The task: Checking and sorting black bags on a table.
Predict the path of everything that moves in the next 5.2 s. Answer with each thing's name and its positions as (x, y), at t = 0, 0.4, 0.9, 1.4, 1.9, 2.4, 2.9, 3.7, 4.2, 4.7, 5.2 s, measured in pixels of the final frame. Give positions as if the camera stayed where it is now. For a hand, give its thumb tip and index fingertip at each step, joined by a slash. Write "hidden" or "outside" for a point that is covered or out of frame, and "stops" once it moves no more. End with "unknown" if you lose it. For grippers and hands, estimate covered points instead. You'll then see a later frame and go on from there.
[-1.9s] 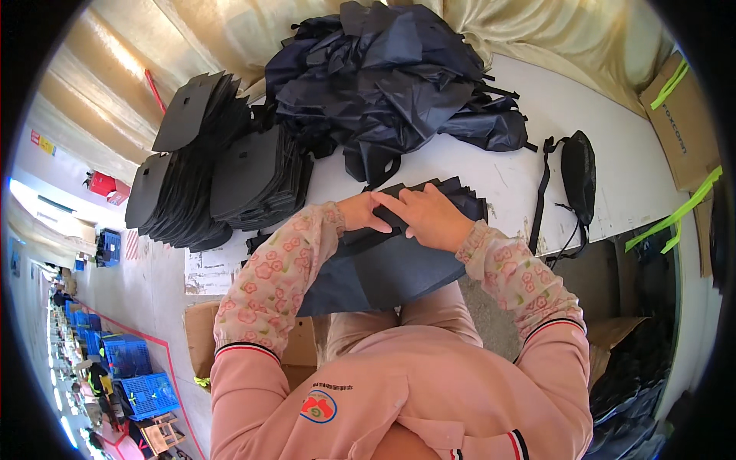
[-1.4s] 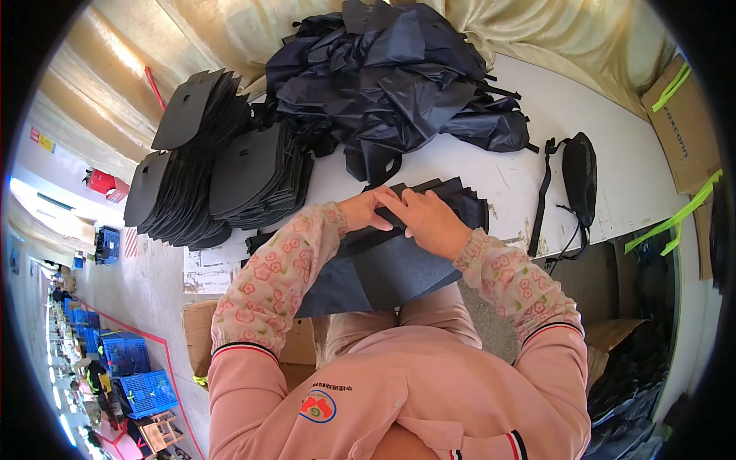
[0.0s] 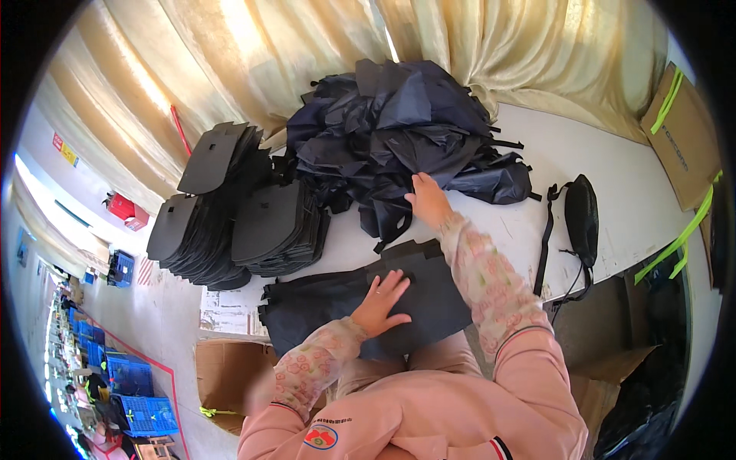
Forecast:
black fabric bag piece with strap: (416, 155) (376, 205) (282, 268) (304, 297) (302, 283) (359, 378) (356, 325) (359, 318) (360, 316) (319, 331) (338, 336)
left hand: (407, 318)/(405, 280) (342, 239)/(361, 238) (331, 244)/(315, 247) (364, 260)/(350, 259) (380, 269)/(383, 232) (274, 321)/(271, 318) (295, 313)/(286, 304) (295, 325)/(298, 328) (289, 312)/(288, 315) (288, 288)/(283, 282) (276, 252)/(261, 229)
right hand: (408, 201)/(416, 180) (363, 300)/(348, 280) (343, 239)/(328, 202) (328, 243)/(339, 232) (345, 345)/(328, 337) (555, 337)/(547, 329) (466, 260)/(464, 257) (467, 250)/(470, 244) (407, 323)/(394, 285) (357, 291)/(347, 255) (344, 283)/(338, 278)

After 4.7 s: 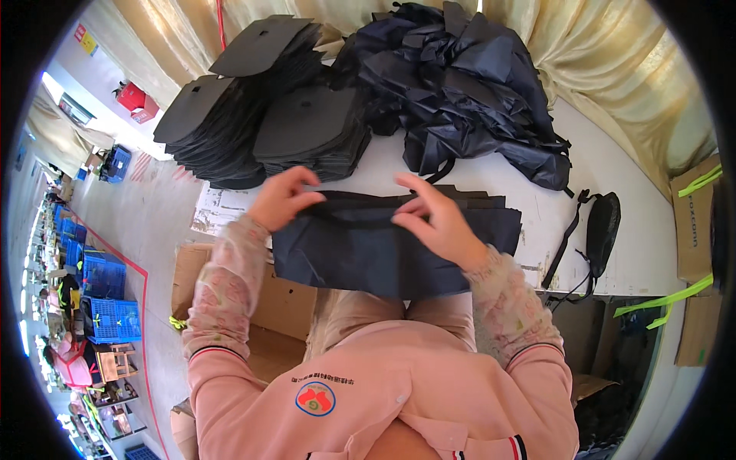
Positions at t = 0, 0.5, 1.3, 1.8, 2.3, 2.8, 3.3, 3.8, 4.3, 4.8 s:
black fabric bag piece with strap: (389, 247) (428, 256) stops
black slotted stiff panel: (305, 122) (308, 123) (356, 143) (388, 197) (388, 224) (440, 250) (454, 247) (450, 251) (453, 251) (450, 259)
left hand: (320, 198)/(314, 190) (308, 159)/(299, 131) (300, 211)/(314, 182) (323, 243)/(350, 213) (369, 200)/(366, 194) (242, 187)/(238, 190) (379, 203)/(381, 180) (430, 234)/(445, 220) (438, 228)/(453, 212) (428, 278)/(439, 235)
right hand: (401, 219)/(404, 179) (387, 207)/(381, 201) (390, 161)/(392, 155) (401, 178)/(398, 167) (396, 207)/(373, 201) (450, 217)/(436, 194) (461, 232)/(448, 196) (457, 236)/(449, 199) (463, 230)/(457, 194) (449, 233)/(450, 203)

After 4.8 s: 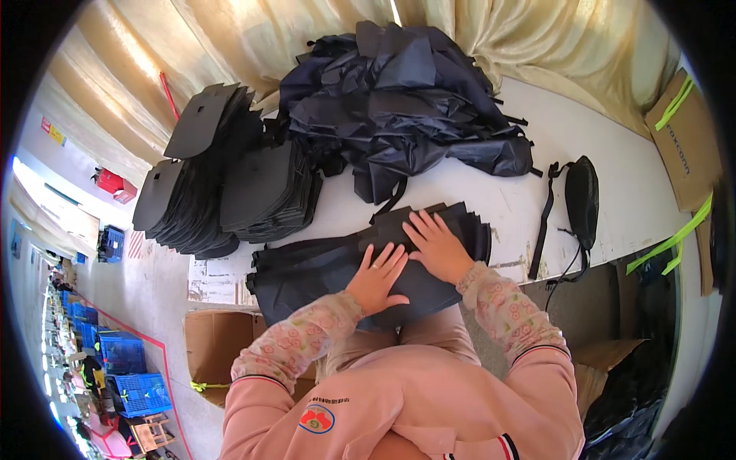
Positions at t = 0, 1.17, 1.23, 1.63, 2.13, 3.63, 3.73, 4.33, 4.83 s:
black fabric bag piece with strap: hidden (383, 198) (378, 201) (347, 227) (262, 278) (367, 280) (368, 281) (356, 284) (339, 300)
left hand: (407, 302)/(406, 258) (341, 212)/(338, 207) (336, 212)/(331, 208) (329, 214)/(316, 203) (370, 213)/(351, 189) (273, 289)/(265, 284) (275, 287)/(264, 282) (251, 272)/(248, 264) (268, 207)/(253, 190)
right hand: (415, 254)/(407, 225) (393, 257)/(389, 252) (400, 247)/(396, 242) (370, 195)/(362, 174) (264, 271)/(221, 252) (473, 232)/(482, 231) (463, 236)/(468, 223) (399, 295)/(390, 253) (337, 263)/(337, 262)

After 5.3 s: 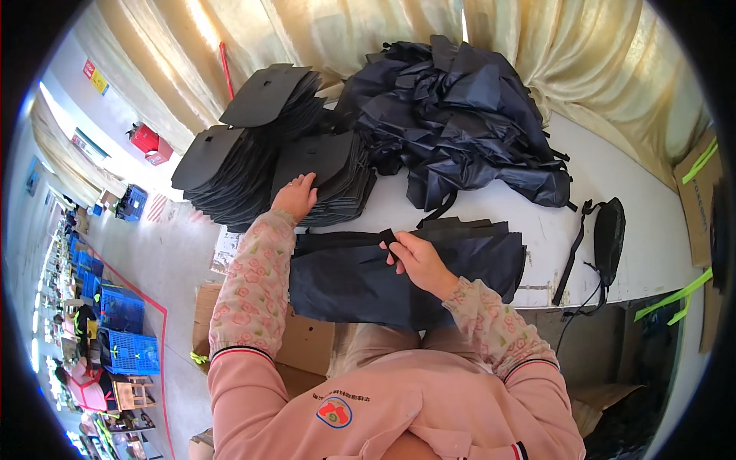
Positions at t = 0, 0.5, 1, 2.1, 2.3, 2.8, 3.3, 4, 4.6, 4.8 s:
black slotted stiff panel: (313, 164) (356, 184) (384, 261) (453, 279) (450, 278) (445, 280) (442, 280) (448, 285) stops
left hand: (314, 193)/(313, 176) (311, 238)/(317, 214) (368, 254)/(364, 223) (263, 237)/(257, 227) (386, 235)/(392, 210) (431, 264)/(449, 244) (434, 255)/(452, 231) (440, 243)/(449, 217) (440, 307)/(453, 266) (436, 281)/(443, 249)
right hand: (391, 247)/(386, 250) (401, 201)/(404, 202) (389, 231)/(380, 229) (466, 255)/(449, 225) (464, 260)/(449, 226) (460, 258)/(449, 224) (461, 250)/(453, 225) (467, 242)/(465, 216) (459, 161)/(458, 152) (457, 164)/(459, 155)

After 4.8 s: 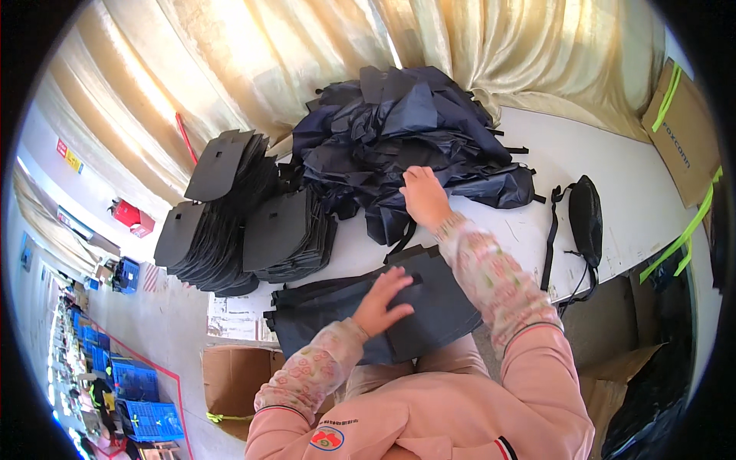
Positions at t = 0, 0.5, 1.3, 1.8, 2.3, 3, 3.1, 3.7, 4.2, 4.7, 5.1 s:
black fabric bag piece with strap: (414, 159) (408, 210) (320, 269) (303, 299) (349, 371) (377, 316) (373, 317) (362, 325) stops
left hand: (410, 310)/(409, 278) (364, 242)/(367, 237) (355, 282)/(312, 229) (262, 266)/(247, 253) (259, 327)/(255, 319) (292, 327)/(290, 322) (292, 327)/(289, 322) (271, 301)/(270, 299) (221, 296)/(238, 280) (251, 298)/(249, 302) (295, 264)/(287, 251)
right hand: (406, 192)/(406, 183) (398, 291)/(388, 277) (339, 259)/(317, 252) (381, 338)/(380, 330) (444, 404)/(440, 391) (423, 301)/(414, 278) (419, 325)/(402, 292) (394, 327)/(378, 290) (381, 313)/(377, 274) (370, 313)/(368, 273) (345, 299)/(343, 298)

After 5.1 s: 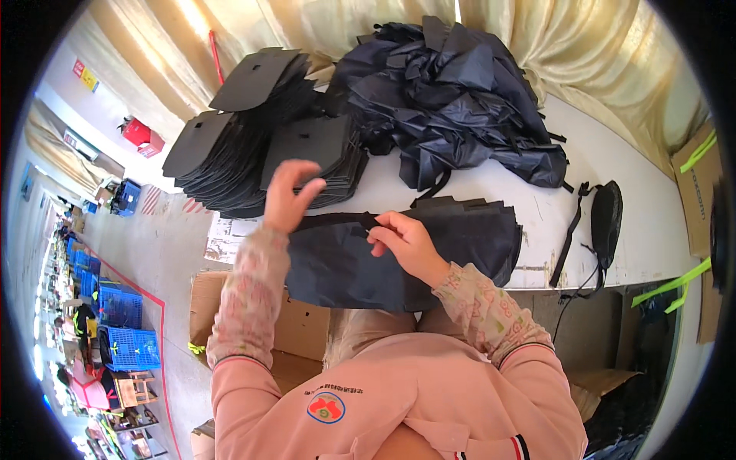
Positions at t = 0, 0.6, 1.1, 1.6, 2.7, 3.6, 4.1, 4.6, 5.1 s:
black slotted stiff panel: (307, 149) (302, 150) (312, 134) (392, 225) (457, 257) (459, 255) (457, 255) (463, 253) (463, 253)
left hand: (321, 189)/(315, 174) (303, 186)/(292, 167) (284, 181)/(285, 162) (339, 262)/(347, 223) (226, 235)/(225, 234) (423, 245)/(444, 224) (422, 242)/(443, 223) (437, 296)/(451, 249) (413, 242)/(415, 218)
right hand: (372, 233)/(369, 233) (371, 236)/(368, 235) (386, 206)/(389, 206) (387, 201)/(387, 199) (459, 231)/(444, 205) (452, 243)/(438, 208) (452, 240)/(441, 212) (457, 213)/(456, 191) (426, 181)/(429, 164)

